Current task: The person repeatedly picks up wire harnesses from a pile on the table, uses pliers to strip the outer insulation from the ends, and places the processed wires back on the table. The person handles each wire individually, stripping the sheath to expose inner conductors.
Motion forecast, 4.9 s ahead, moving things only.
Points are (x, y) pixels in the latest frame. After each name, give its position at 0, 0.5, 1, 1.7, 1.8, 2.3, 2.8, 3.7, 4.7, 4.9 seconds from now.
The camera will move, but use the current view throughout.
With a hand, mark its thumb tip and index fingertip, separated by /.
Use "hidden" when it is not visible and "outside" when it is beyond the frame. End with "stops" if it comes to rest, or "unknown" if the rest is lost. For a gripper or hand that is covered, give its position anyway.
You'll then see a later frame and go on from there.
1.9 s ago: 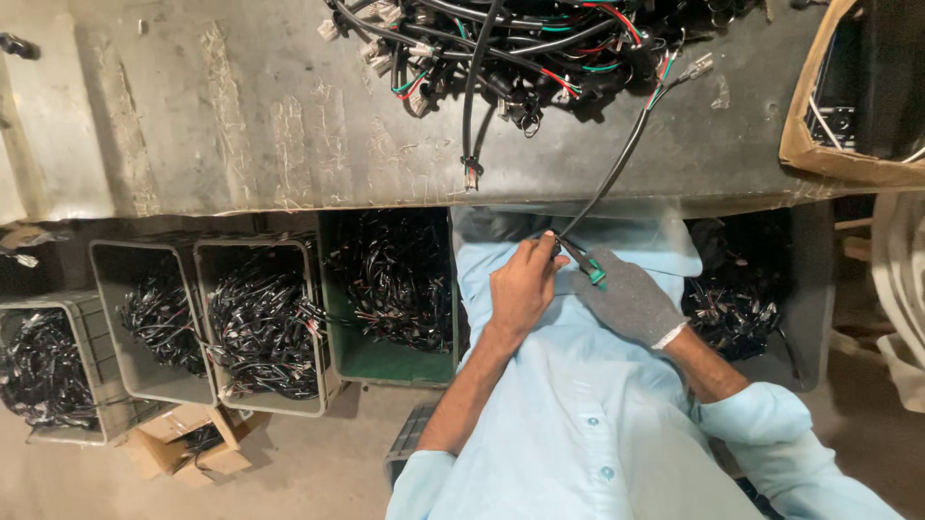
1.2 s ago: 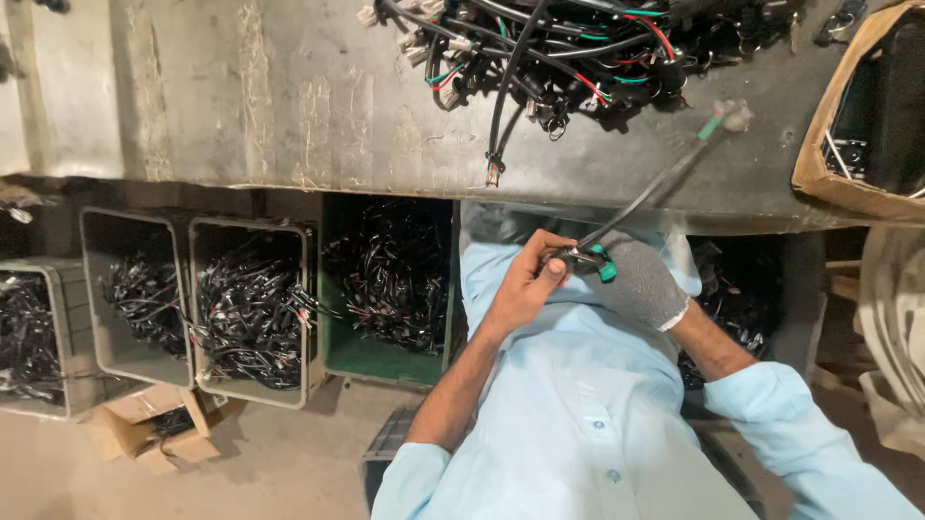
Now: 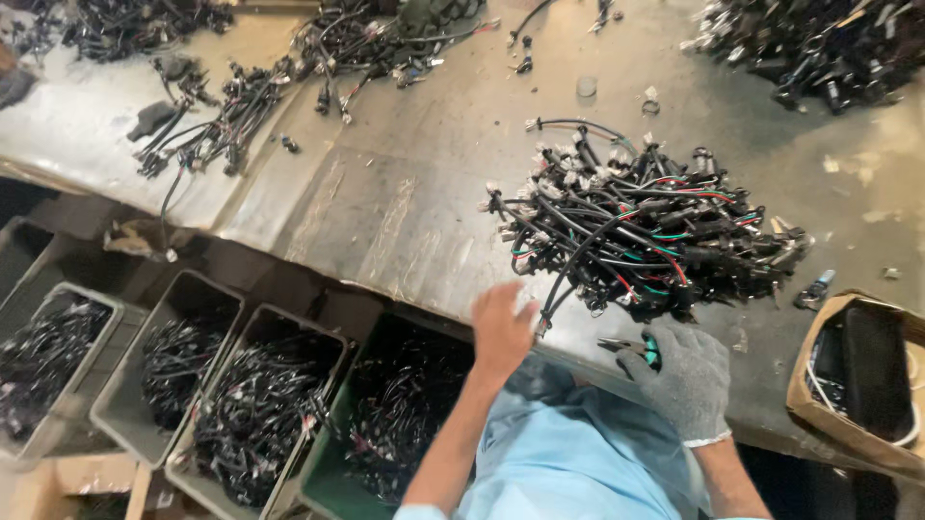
green-handled pliers: (646, 350) (654, 361) (660, 356) (660, 356) (660, 356) (660, 356) (660, 356) (660, 356) (651, 417) (647, 424)
black wire harness: (574, 261) (670, 378) (643, 383) (619, 396) (598, 380) (700, 382) (690, 385) (690, 399) (681, 376) (685, 384)
left hand: (534, 305)/(518, 288) (634, 372)/(633, 358) (615, 378)/(600, 353) (591, 359)/(579, 358) (549, 326)/(541, 330) (606, 422)/(599, 415) (611, 421)/(617, 417) (627, 438)/(633, 424) (605, 422)/(602, 392) (603, 431)/(599, 408)
right hand: (622, 356)/(648, 331) (659, 374)/(658, 345) (656, 400)/(660, 389) (634, 426)/(631, 404) (635, 428)/(630, 415) (629, 417)/(622, 406) (618, 425)/(625, 417) (629, 427)/(635, 435) (630, 406)/(631, 397) (621, 404)/(613, 400)

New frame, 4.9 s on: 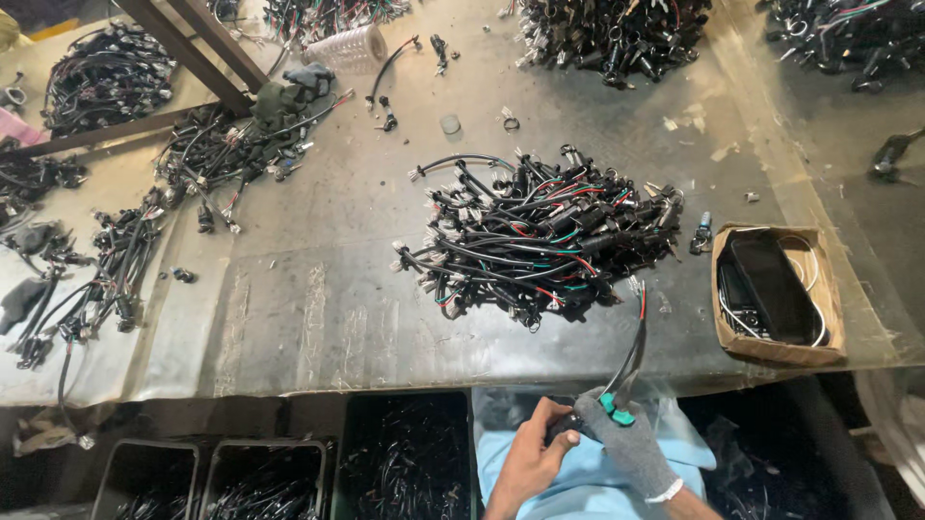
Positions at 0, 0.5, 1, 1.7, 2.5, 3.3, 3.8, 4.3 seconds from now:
green-handled pliers: (616, 410) (619, 435) (607, 448) (610, 464) (607, 455) (623, 454) stops
black wire harness: (629, 361) (615, 377) (641, 394) (616, 375) (625, 376) (612, 370) (622, 375) (617, 364)
left hand: (578, 437)/(568, 415) (575, 437)/(564, 414) (589, 471)/(578, 447) (579, 458)/(565, 435) (577, 454)/(570, 432) (588, 463)/(569, 438) (589, 462)/(585, 448) (590, 454)/(574, 428)
right hand: (585, 402)/(578, 401) (599, 435)/(605, 438) (601, 454)/(591, 424) (598, 478)/(608, 461) (598, 466)/(596, 443) (610, 467)/(611, 436) (620, 467)/(618, 443) (615, 475)/(614, 444)

